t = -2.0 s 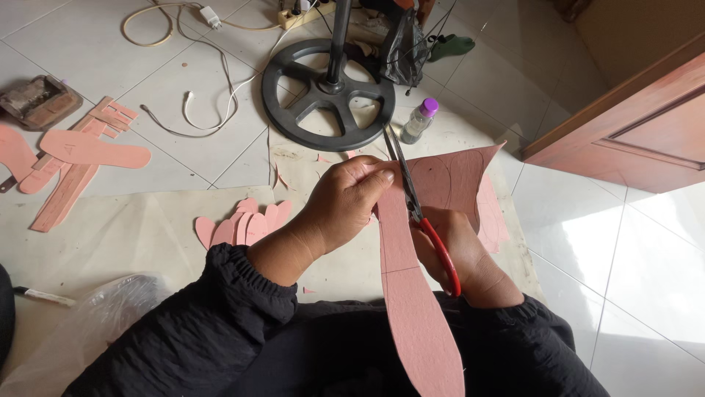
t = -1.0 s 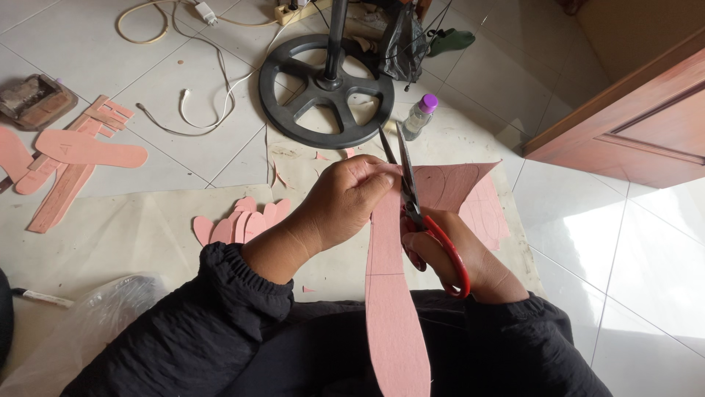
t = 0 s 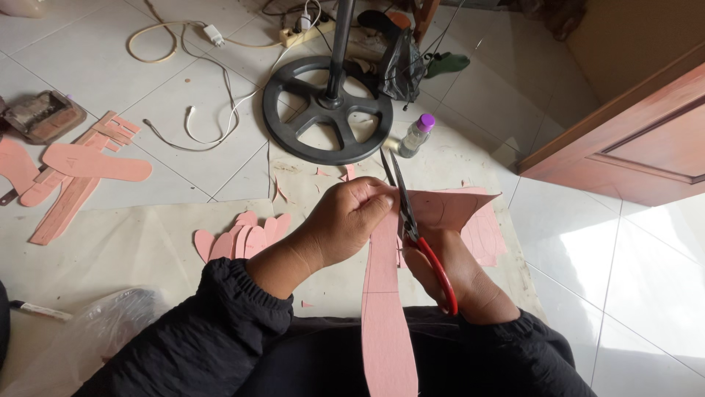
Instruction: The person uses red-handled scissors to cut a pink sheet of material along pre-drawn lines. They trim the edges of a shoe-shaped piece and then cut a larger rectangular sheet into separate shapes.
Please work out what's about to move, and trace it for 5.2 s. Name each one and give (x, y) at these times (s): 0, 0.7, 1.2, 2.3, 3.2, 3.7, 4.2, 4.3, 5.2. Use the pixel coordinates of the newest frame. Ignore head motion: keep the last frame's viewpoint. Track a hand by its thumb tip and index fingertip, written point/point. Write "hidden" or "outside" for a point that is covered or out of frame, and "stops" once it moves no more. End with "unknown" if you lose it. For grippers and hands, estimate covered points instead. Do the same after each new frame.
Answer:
red-handled scissors: (411, 228) (411, 233) (414, 232) (403, 210) (474, 176) (433, 193) (399, 208) stops
pink insole cutout: (382, 294) (367, 297) (358, 295) (336, 286) (418, 94) (364, 112) (315, 88) (312, 88) (283, 124)
narrow pink marked sheet: (446, 208) (446, 216) (433, 205) (372, 220) stops
left hand: (389, 197)/(400, 201) (385, 204)/(396, 204) (387, 200)/(399, 203) (398, 237)/(391, 222) (385, 178)/(357, 151) (367, 165)/(377, 177) (370, 165)/(372, 163) (369, 166)/(371, 162) (378, 168)/(385, 165)
right hand: (407, 253)/(411, 260) (407, 257)/(407, 260) (413, 257)/(416, 266) (385, 222)/(407, 213) (438, 183)/(434, 183) (403, 208)/(390, 205) (374, 230)/(375, 222) (374, 234)/(371, 224) (380, 230)/(381, 232)

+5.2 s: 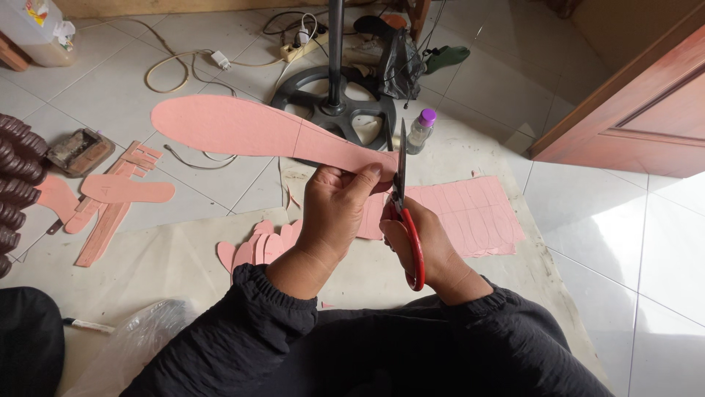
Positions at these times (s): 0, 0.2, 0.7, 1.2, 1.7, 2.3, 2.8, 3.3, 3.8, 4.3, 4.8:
red-handled scissors: (400, 203) (399, 203) (398, 198) (396, 200) (399, 205) (400, 205) (400, 206) (405, 209) (403, 213) (402, 220) (399, 219)
pink insole cutout: (281, 135) (281, 140) (281, 150) (275, 147) (275, 134) (284, 118) (304, 114) (310, 111) (317, 111) (335, 115) (332, 113)
left hand: (375, 166)/(381, 163) (376, 168)/(381, 162) (376, 167)/(384, 160) (368, 169)/(377, 161) (367, 171)/(375, 167) (366, 169)/(374, 164) (367, 170)/(382, 172) (369, 171)/(381, 174) (365, 175)/(376, 184) (369, 187)/(377, 196) (365, 185)/(375, 194)
right hand: (386, 226)/(387, 228) (385, 226)/(385, 227) (387, 219)/(387, 225) (389, 221)/(392, 227) (398, 228)/(400, 233) (400, 230)/(404, 235) (391, 229)/(396, 237) (398, 235)/(403, 239) (398, 239)/(406, 248) (397, 247)/(405, 251) (396, 243)/(405, 254)

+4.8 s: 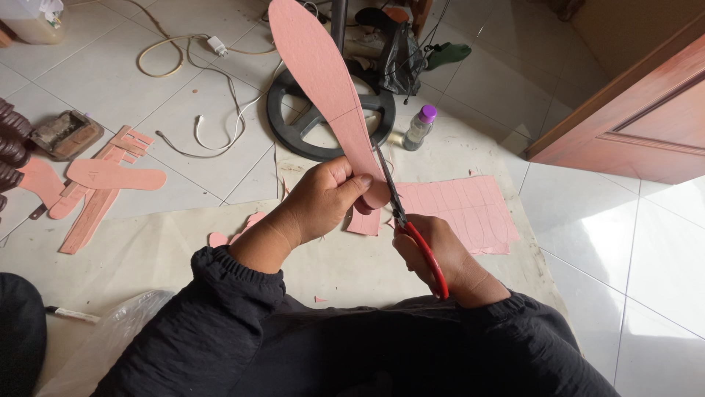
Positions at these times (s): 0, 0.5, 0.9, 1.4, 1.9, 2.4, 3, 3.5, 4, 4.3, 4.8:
red-handled scissors: (399, 215) (396, 216) (397, 215) (432, 195) (418, 206) (405, 221) (402, 219) (402, 220) (398, 219) (399, 219) (412, 220)
pink insole cutout: (335, 104) (332, 103) (345, 112) (373, 134) (370, 144) (356, 134) (356, 134) (353, 135) (354, 135) (353, 137) (360, 150)
left hand: (367, 179)/(375, 188) (365, 177)/(378, 183) (372, 184)/(379, 195) (387, 205)/(394, 215) (372, 173)/(377, 187) (371, 175)/(375, 169) (367, 179)/(369, 176) (365, 177)/(373, 169) (364, 176)/(371, 169) (364, 175)/(370, 169) (375, 184)/(386, 186)
right hand: (395, 239)/(403, 250) (392, 240)/(397, 249) (393, 238)/(397, 250) (412, 214)/(392, 216) (398, 232)/(396, 230) (388, 249)/(388, 242) (393, 241)/(397, 250) (394, 239)/(403, 254) (393, 239)/(401, 255) (394, 238)/(400, 256) (395, 238)/(402, 249)

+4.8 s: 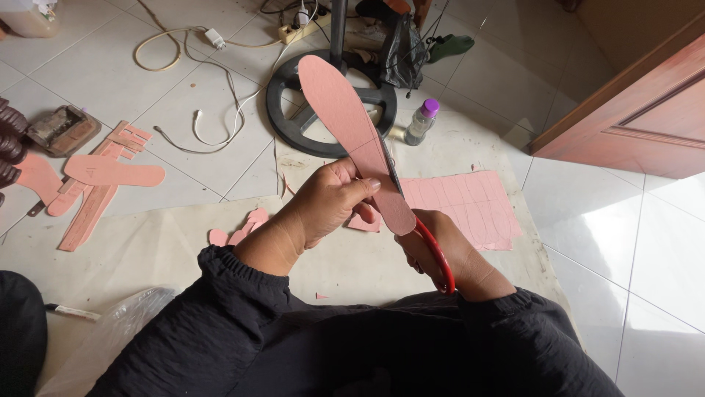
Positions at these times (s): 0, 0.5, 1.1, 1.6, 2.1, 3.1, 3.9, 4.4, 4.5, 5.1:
pink insole cutout: (361, 146) (362, 146) (363, 164) (361, 158) (363, 164) (367, 170) (357, 167) (359, 164) (362, 166) (365, 166)
left hand: (376, 180)/(387, 183) (375, 181)/(385, 182) (369, 169)/(374, 166) (367, 162)/(373, 161) (368, 171)/(373, 163) (372, 173)/(373, 171) (359, 175)/(366, 167) (365, 172)/(369, 170) (366, 173)/(368, 173) (369, 172)/(378, 166)

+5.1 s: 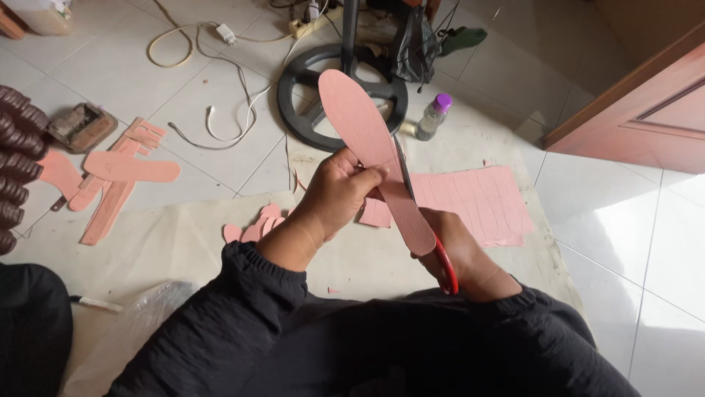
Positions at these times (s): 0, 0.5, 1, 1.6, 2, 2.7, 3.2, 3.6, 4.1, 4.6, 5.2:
red-handled scissors: (423, 217) (427, 215) (422, 212) (418, 211) (415, 209) (421, 215) (421, 203) (421, 197) stops
pink insole cutout: (379, 161) (380, 165) (379, 160) (377, 161) (371, 167) (381, 180) (386, 170) (389, 170) (397, 176) (393, 175) (399, 186)
left hand: (383, 167)/(391, 161) (385, 171)/(389, 173) (381, 169)/(385, 172) (381, 170)/(384, 172) (379, 170)/(390, 169) (373, 166)/(376, 166) (379, 158)/(383, 155) (382, 157)/(388, 152) (390, 162)/(395, 160) (387, 163)/(390, 163) (393, 172)/(398, 171)
right hand: (411, 232)/(411, 239) (406, 235)/(409, 240) (403, 234)/(410, 247) (400, 238)/(412, 256) (401, 234)/(408, 254) (411, 250)/(414, 244) (409, 230)/(417, 245) (414, 227)/(424, 244) (410, 223)/(415, 231) (410, 224)/(419, 238) (408, 228)/(413, 231)

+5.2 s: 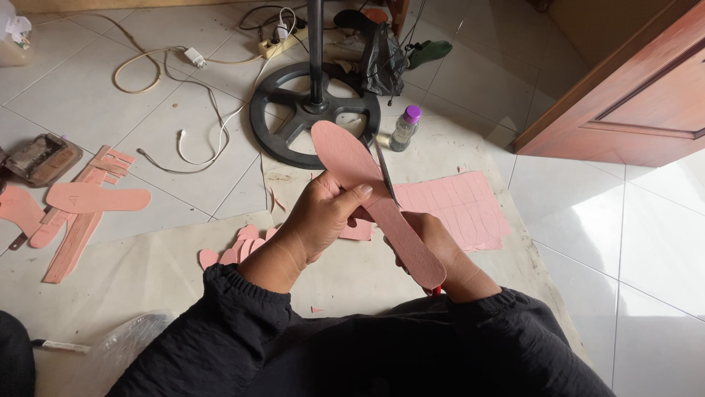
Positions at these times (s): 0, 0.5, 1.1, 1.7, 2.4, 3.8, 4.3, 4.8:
red-handled scissors: (398, 207) (395, 203) (396, 207) (396, 207) (394, 197) (450, 220) (472, 214) (466, 205)
pink insole cutout: (374, 200) (375, 199) (379, 208) (378, 207) (351, 171) (261, 271) stops
narrow pink marked sheet: (357, 228) (357, 228) (357, 228) (357, 228) (357, 228) (357, 228) (362, 187) (362, 194)
left hand: (366, 187)/(372, 185) (366, 186)/(368, 187) (371, 195)/(374, 195) (370, 193)/(371, 195) (347, 162)/(354, 165) (278, 199)/(268, 181) (367, 236)/(331, 213) (359, 237)/(346, 230)
right hand: (387, 240)/(392, 242) (391, 237)/(395, 246) (386, 238)/(388, 241) (391, 244)/(394, 244) (377, 231)/(380, 219) (420, 240)/(436, 255) (438, 226)/(450, 241) (439, 218)/(445, 236)

